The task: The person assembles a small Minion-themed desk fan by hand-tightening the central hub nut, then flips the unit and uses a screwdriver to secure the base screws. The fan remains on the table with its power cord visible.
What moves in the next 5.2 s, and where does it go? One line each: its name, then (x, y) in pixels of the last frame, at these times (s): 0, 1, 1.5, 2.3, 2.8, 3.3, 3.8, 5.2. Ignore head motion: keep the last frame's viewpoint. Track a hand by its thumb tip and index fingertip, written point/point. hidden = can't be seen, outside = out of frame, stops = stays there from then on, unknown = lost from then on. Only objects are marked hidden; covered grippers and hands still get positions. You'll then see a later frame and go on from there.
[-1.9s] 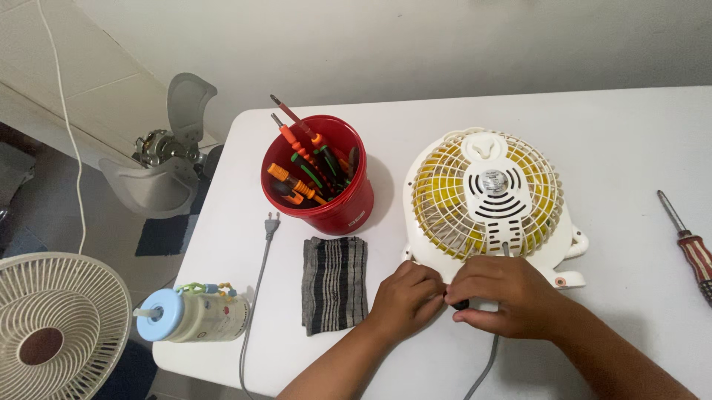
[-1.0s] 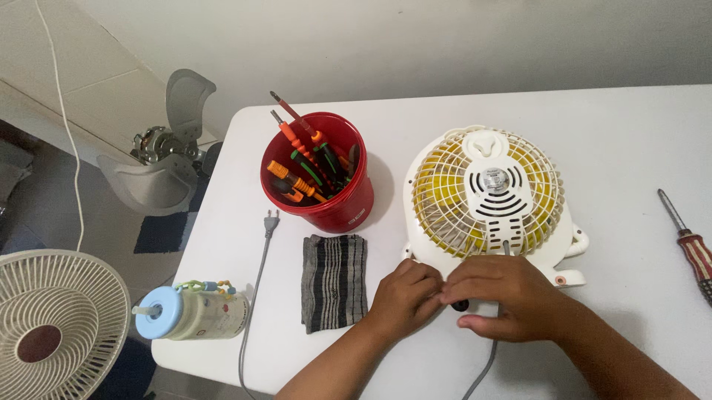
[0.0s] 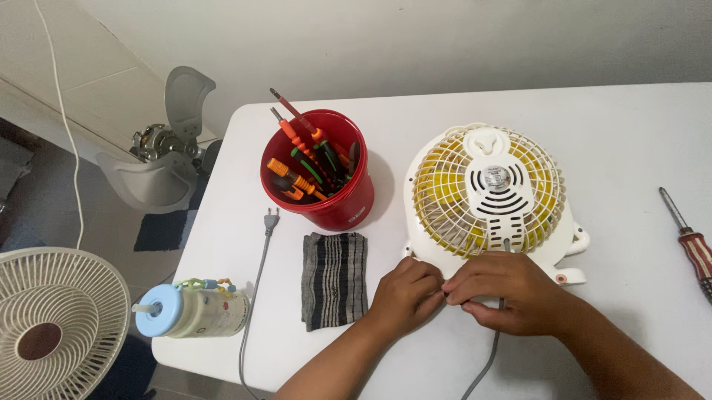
left hand: (443, 296)/(439, 290) (443, 296)/(439, 289) (444, 299)/(440, 285) (444, 301)/(443, 281) (444, 302)/(444, 283) (444, 302)/(444, 283) (450, 304)/(448, 285) (454, 308)/(454, 288)
right hand: (464, 310)/(455, 300) (460, 316)/(454, 296) (457, 315)/(458, 296) (449, 324)/(457, 294) (469, 323)/(464, 296) (464, 319)/(456, 298) (479, 312)/(466, 298) (473, 307)/(483, 294)

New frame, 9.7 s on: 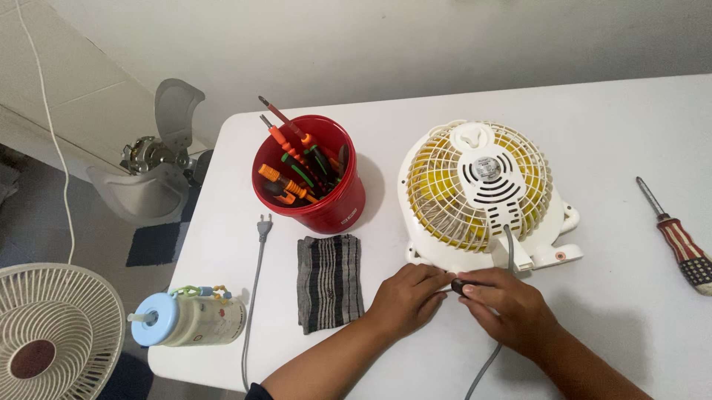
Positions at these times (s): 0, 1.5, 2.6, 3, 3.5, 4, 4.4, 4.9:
black and yellow screwdriver: (462, 287) (465, 287) (466, 287) (465, 288) (462, 288) (467, 287) (484, 287) (477, 289)
right hand: (462, 304)/(471, 285) (462, 305)/(476, 285) (460, 305)/(479, 287) (461, 303)/(478, 288) (459, 304)/(473, 287) (463, 302)/(483, 286) (481, 301)/(509, 288) (474, 304)/(496, 289)

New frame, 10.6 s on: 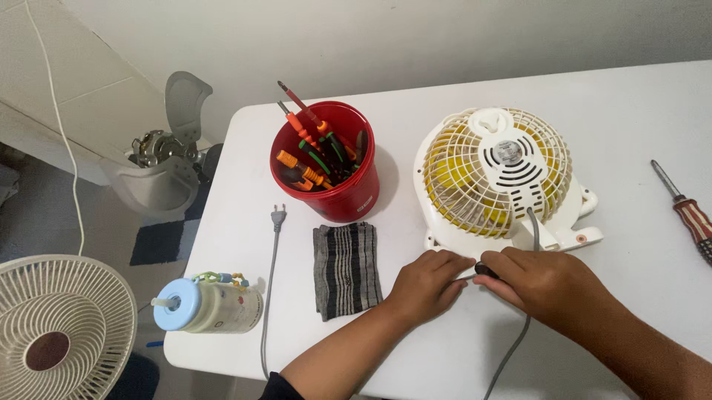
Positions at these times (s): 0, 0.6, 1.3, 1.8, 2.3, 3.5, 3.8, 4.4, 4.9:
small white and yellow desk fan: (498, 186) (498, 187) (501, 187) (499, 184) (502, 183) (504, 222) stops
black and yellow screwdriver: (484, 269) hidden hidden hidden (504, 265) hidden hidden (638, 211) (685, 229)
left hand: (462, 285)/(471, 261) (463, 287)/(470, 263) (462, 287)/(471, 265) (462, 284)/(471, 260) (460, 282)/(470, 260) (573, 380)/(570, 339) (362, 264)/(363, 254) (340, 274)/(342, 273) (351, 279)/(351, 271)
right hand: (484, 290)/(491, 268) (490, 290)/(468, 264) (477, 278)/(499, 262) (504, 283)/(488, 266) (520, 294)/(536, 274) (591, 225)/(595, 210) (603, 224)/(603, 216) (635, 209)/(636, 200) (637, 214)/(648, 214)

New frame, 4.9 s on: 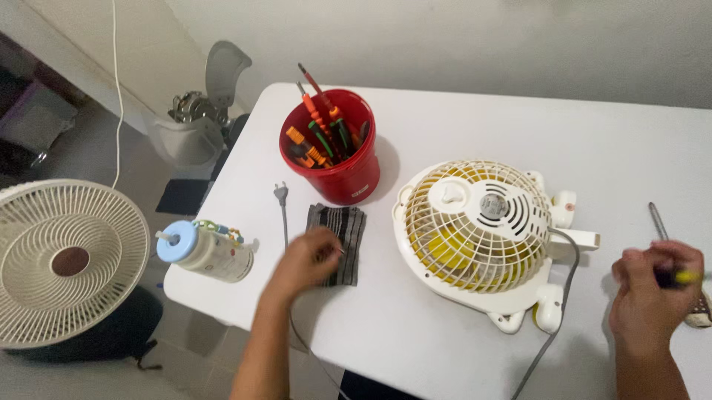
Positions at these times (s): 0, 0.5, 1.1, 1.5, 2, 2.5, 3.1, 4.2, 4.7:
black and yellow screwdriver: (676, 277) (520, 365) (516, 365) (563, 348) (573, 319) (519, 317) (514, 316) (493, 350) (476, 355)
small metal screw: hidden hidden (475, 322) (454, 328) (445, 323) (436, 319) (450, 322) hidden hidden
left hand: (334, 256)/(336, 249) (473, 337)/(478, 325) (472, 331)/(476, 322) (453, 334)/(455, 328) (447, 327)/(450, 323) (450, 327)/(453, 322) (450, 327)/(453, 322) (462, 328)/(463, 320) (452, 332)/(455, 321)
right hand: (631, 252)/(642, 255) (485, 343)/(482, 324) (488, 338)/(483, 325) (525, 320)/(525, 312) (541, 323)/(543, 309) (506, 327)/(507, 317) (504, 328)/(508, 315) (477, 344)/(471, 321) (469, 338)/(463, 325)

